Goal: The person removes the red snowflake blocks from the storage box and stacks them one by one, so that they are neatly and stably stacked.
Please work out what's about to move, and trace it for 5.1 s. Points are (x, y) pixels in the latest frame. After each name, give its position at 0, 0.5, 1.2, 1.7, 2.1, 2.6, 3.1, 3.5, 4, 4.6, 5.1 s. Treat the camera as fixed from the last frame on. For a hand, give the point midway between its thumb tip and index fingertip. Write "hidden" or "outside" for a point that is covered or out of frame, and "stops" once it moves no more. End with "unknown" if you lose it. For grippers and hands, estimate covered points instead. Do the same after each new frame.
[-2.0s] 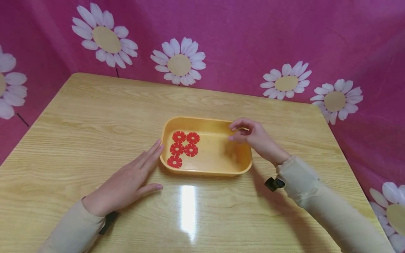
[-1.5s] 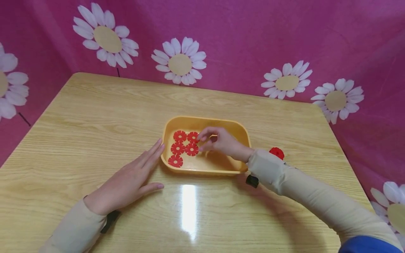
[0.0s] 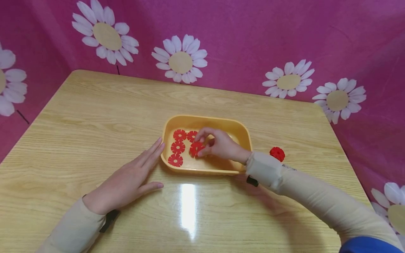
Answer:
red snowflake block: (197, 149) (226, 139) (281, 146) (279, 152) stops
right hand: (199, 147) (228, 138) (280, 142) (281, 148) (279, 144) (253, 131) (211, 132) (199, 134) (196, 137) (197, 142) (198, 141)

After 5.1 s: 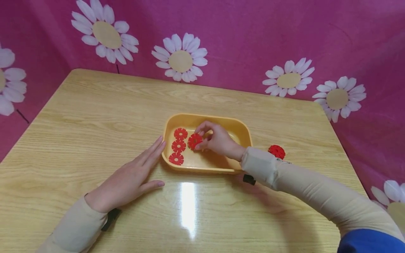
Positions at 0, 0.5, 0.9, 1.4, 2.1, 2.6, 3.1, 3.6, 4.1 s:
red snowflake block: (196, 142) (223, 134) (268, 135) (280, 149) stops
right hand: (198, 140) (227, 134) (268, 134) (280, 147) (271, 138) (230, 131) (190, 144) (180, 156) (180, 156)

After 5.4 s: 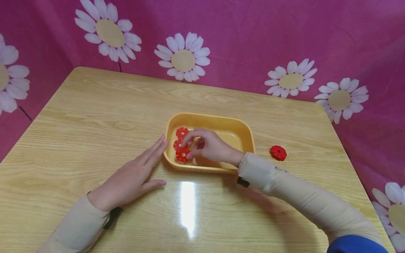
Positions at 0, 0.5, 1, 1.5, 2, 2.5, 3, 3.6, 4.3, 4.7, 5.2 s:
red snowflake block: (184, 155) (216, 136) (266, 134) (281, 148) stops
red snowflake block: (178, 145) (178, 145) (178, 145) (178, 145) (178, 145) (178, 145) (178, 145) (178, 145) (181, 146) (182, 148) (187, 147)
right hand: (188, 151) (221, 134) (268, 132) (283, 144) (284, 146) (271, 135) (219, 127) (191, 142) (184, 146) (185, 146) (191, 145)

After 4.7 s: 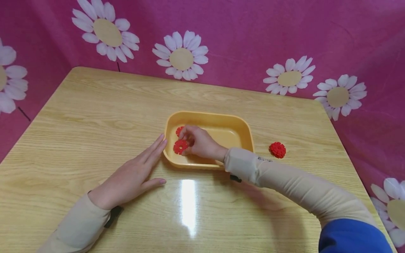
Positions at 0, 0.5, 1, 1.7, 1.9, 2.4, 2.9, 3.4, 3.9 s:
red snowflake block: (181, 147) (186, 146) (241, 130) (281, 145) (281, 145) (277, 148) stops
right hand: (184, 145) (190, 144) (242, 130) (282, 141) (281, 142) (284, 142) (263, 128) (222, 116) (194, 122)

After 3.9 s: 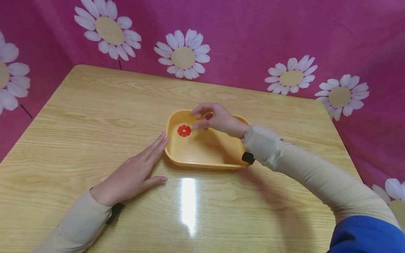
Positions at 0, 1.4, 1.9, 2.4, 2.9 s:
red snowflake block: (184, 131) (184, 141) (186, 139) (206, 114) hidden
right hand: (196, 121) (187, 142) (187, 137) (209, 117) unknown

